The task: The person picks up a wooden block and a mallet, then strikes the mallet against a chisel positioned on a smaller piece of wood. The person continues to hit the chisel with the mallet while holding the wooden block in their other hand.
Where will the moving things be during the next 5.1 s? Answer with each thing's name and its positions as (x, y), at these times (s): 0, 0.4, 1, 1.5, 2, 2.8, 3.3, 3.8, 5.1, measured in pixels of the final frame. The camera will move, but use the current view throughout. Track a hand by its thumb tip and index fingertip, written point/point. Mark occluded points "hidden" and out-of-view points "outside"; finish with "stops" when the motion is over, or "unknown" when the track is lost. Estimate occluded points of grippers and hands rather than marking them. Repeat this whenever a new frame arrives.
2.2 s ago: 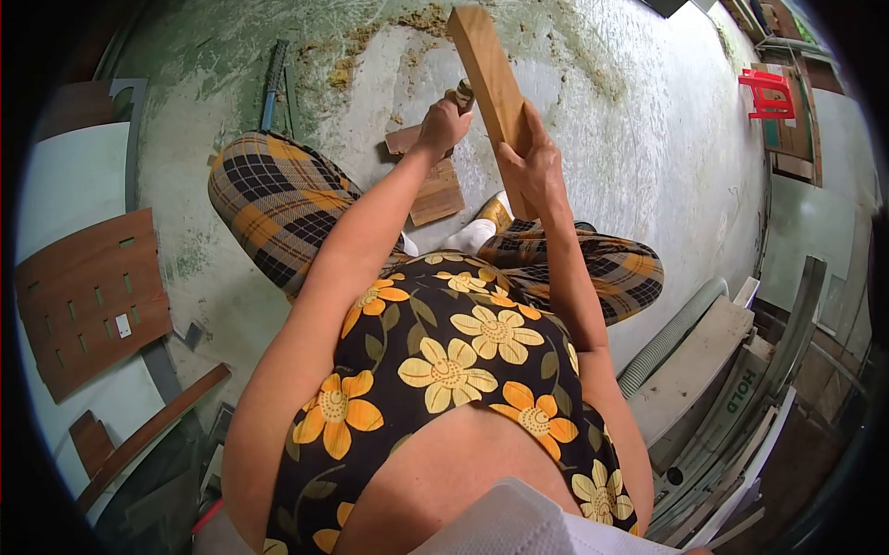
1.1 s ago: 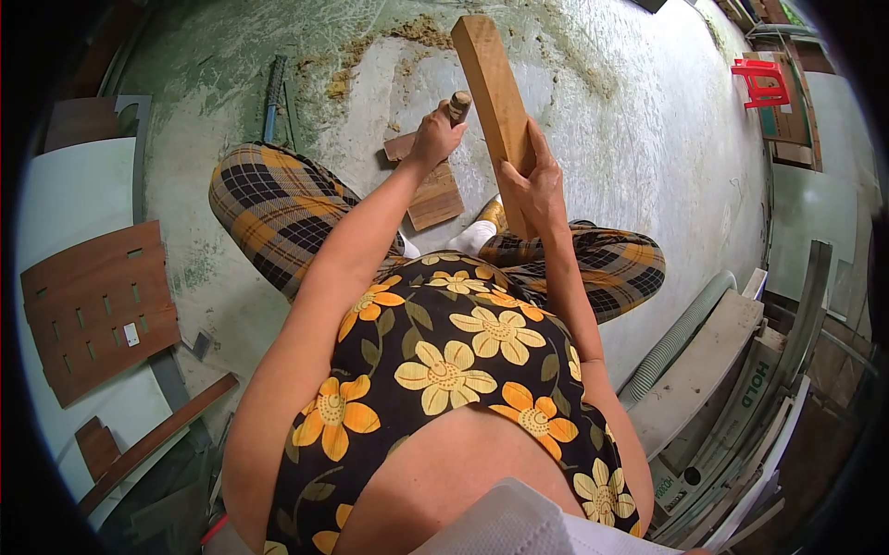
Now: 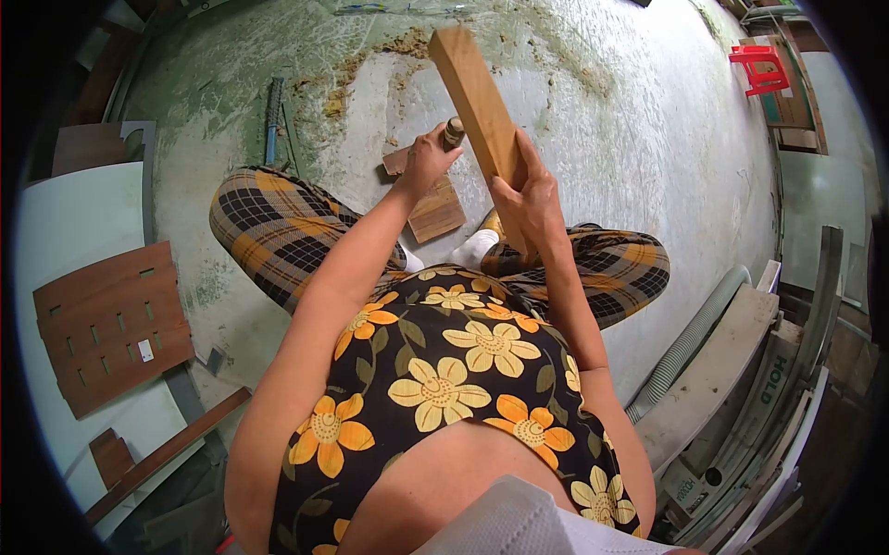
long light wooden block: (488, 128) (469, 128) (474, 114) (483, 128) (493, 133) (500, 180) (497, 183) stops
wooden-handled chisel: (449, 137) (445, 142) (447, 137) (447, 133) (451, 135) (411, 115) (396, 116) (401, 116) (449, 158)
left hand: (462, 151)/(453, 129) (463, 150)/(455, 130) (462, 147)/(453, 129) (461, 146)/(452, 127) (460, 148)/(451, 127) (429, 124)/(410, 116) (407, 123)/(395, 108) (412, 122)/(399, 109) (461, 180)/(440, 171)
right hand: (495, 177)/(517, 127) (484, 184)/(501, 132) (481, 179)/(507, 122) (489, 182)/(511, 134) (497, 188)/(519, 140) (495, 192)/(503, 176) (492, 193)/(501, 179) stops

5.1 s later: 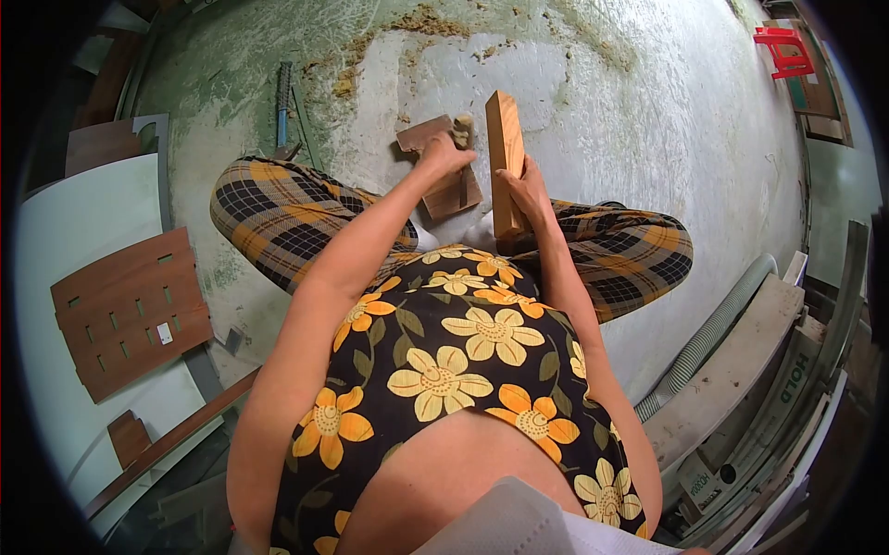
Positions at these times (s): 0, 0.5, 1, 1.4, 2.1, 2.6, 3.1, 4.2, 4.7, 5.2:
long light wooden block: (507, 162) (508, 156) (511, 152) (510, 152) (516, 150) (515, 150) (526, 116) (498, 130) (529, 130) (523, 130)
wooden-handled chisel: (460, 135) (472, 156) (419, 96) (461, 132) (475, 157) (477, 150) (469, 131) (453, 115) (421, 93) (425, 90)
notched dark wood piece: (442, 172) (435, 142) (430, 129) (425, 112) (425, 121) (425, 121) (422, 115) (433, 127) stops
left hand: (472, 157)/(451, 148) (478, 173)/(470, 150) (437, 103)/(425, 100) (463, 136)/(465, 114) (467, 154)/(477, 137) (466, 147)/(477, 132) (470, 137)/(471, 116) (464, 118)/(462, 104) (440, 99)/(435, 94) (446, 98)/(436, 93)
right hand: (500, 172)/(512, 156) (501, 169)/(515, 151) (503, 165)/(516, 148) (503, 166)/(516, 148) (510, 165)/(524, 146) (509, 166)/(523, 147) (512, 179)/(546, 134) (497, 181)/(525, 136) (517, 171)/(547, 136) (512, 170)/(540, 135)

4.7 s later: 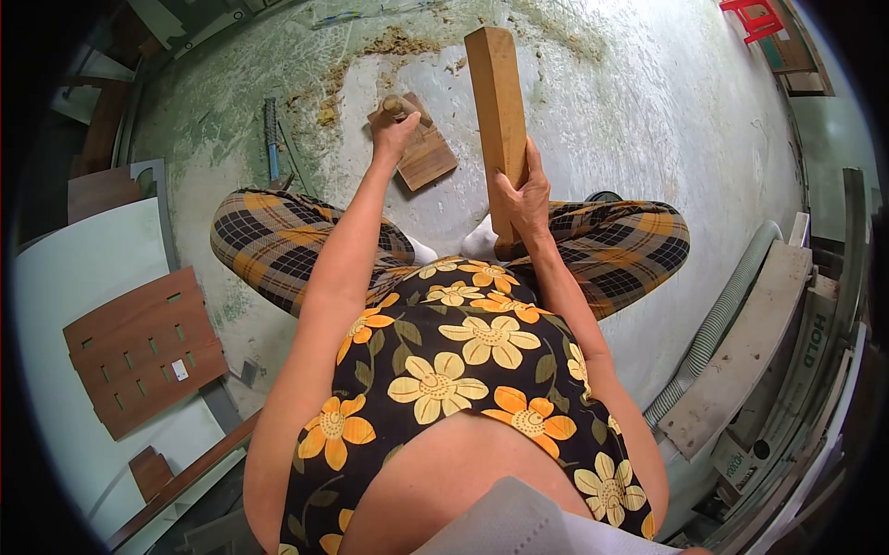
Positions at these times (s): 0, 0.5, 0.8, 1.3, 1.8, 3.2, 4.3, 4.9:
long light wooden block: (503, 130) (497, 131) (496, 130) (473, 105) (436, 96) (445, 102) (427, 64) (437, 103)
wooden-handled chisel: (399, 111) (401, 107) (402, 106) (413, 99) (416, 98) (388, 95) (415, 97) (416, 100)
left hand: (417, 114)/(411, 110) (422, 113)/(412, 109) (422, 110)/(410, 105) (427, 107)/(416, 93) (431, 106)/(419, 90) (400, 96)/(390, 109) (429, 106)/(413, 88) (429, 105)/(418, 87)
right hand: (497, 172)/(522, 133) (493, 172)/(515, 134) (492, 170)/(514, 133) (483, 152)/(502, 101) (457, 137)/(469, 80) (457, 135)/(470, 92) (439, 123)/(458, 53) (452, 138)/(466, 90)

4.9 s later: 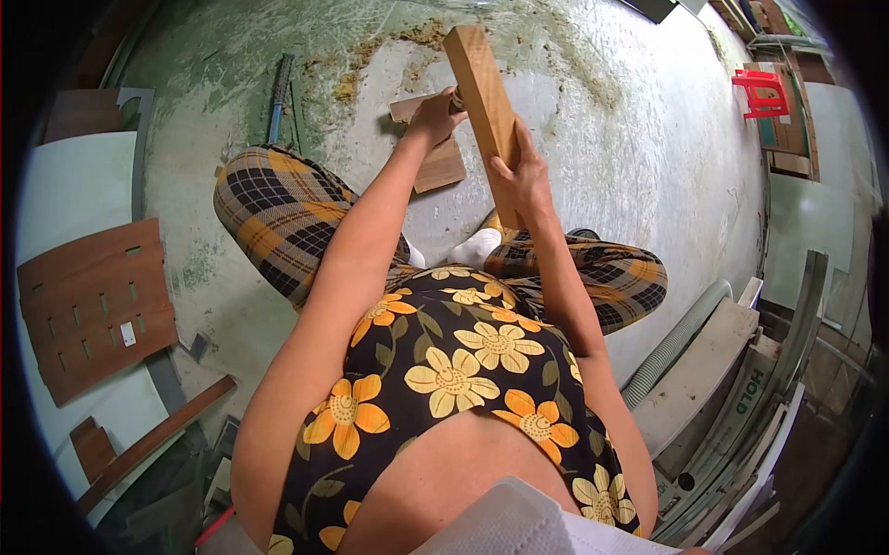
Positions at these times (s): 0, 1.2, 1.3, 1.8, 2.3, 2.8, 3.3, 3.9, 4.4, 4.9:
long light wooden block: (490, 118) (504, 122) (505, 122) (495, 135) (504, 138) (508, 131) (515, 129) (513, 129) (501, 133) (508, 128)
right hand: (496, 155)/(520, 114) (503, 161)/(526, 125) (506, 163)/(528, 125) (498, 177)/(523, 136) (505, 165)/(512, 140) (509, 165)/(526, 134) (514, 166)/(534, 136) (513, 168)/(531, 135) (508, 174)/(532, 130) (510, 165)/(526, 133)

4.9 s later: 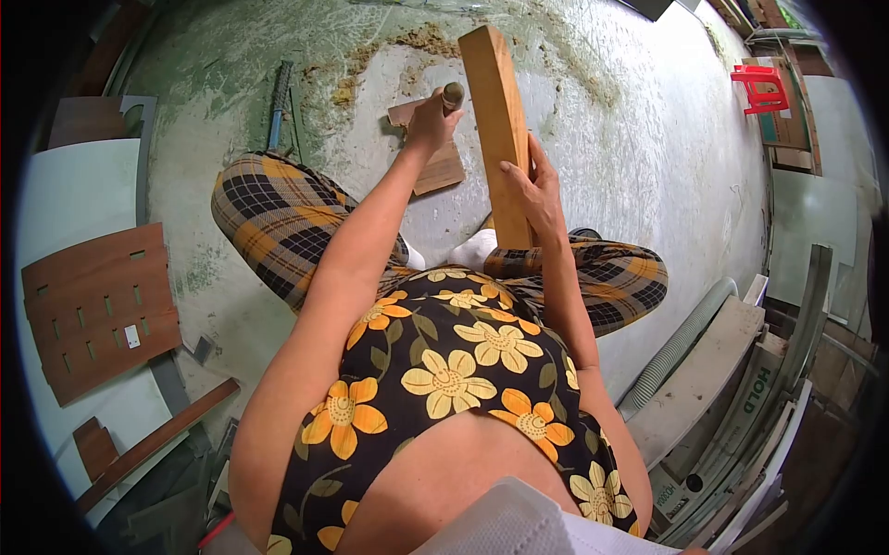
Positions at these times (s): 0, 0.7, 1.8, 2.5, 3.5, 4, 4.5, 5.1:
long light wooden block: (500, 128) (507, 125) (498, 104) (477, 119) (497, 112) (495, 115) (479, 127) (487, 131)
left hand: (462, 111)/(451, 96) (461, 117)/(449, 100) (461, 117)/(456, 101) (461, 114)/(455, 100) (458, 113)/(445, 96) (459, 118)/(445, 101) (461, 117)/(452, 98) (449, 111)/(432, 99)
right hand: (503, 164)/(519, 133) (508, 165)/(526, 131) (494, 155)/(526, 106) (482, 161)/(505, 119) (499, 155)/(523, 117) (499, 160)/(522, 121) (485, 167)/(512, 125) (489, 159)/(501, 132)

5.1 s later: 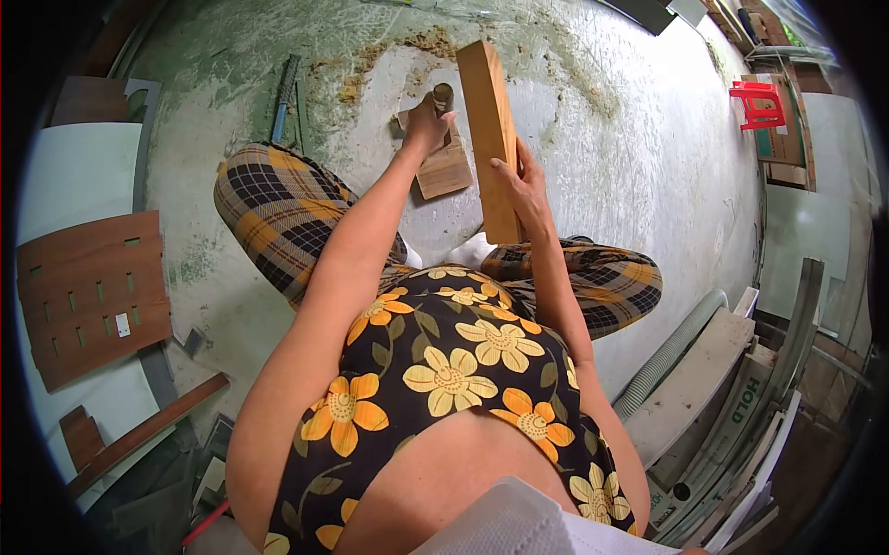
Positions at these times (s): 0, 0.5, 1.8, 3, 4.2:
long light wooden block: (493, 135) (503, 122) (505, 104) (498, 129) (491, 119)
wooden-handled chisel: (442, 101) (449, 105) (447, 99) (457, 108) (458, 109)
left hand: (454, 114)/(438, 101) (462, 117)/(448, 100) (460, 112)/(444, 94) (469, 118)/(456, 103) (473, 115)/(464, 98)
right hand: (493, 162)/(506, 136) (502, 156)/(522, 128) (505, 148)/(529, 110) (499, 157)/(516, 129) (497, 155)/(523, 113)

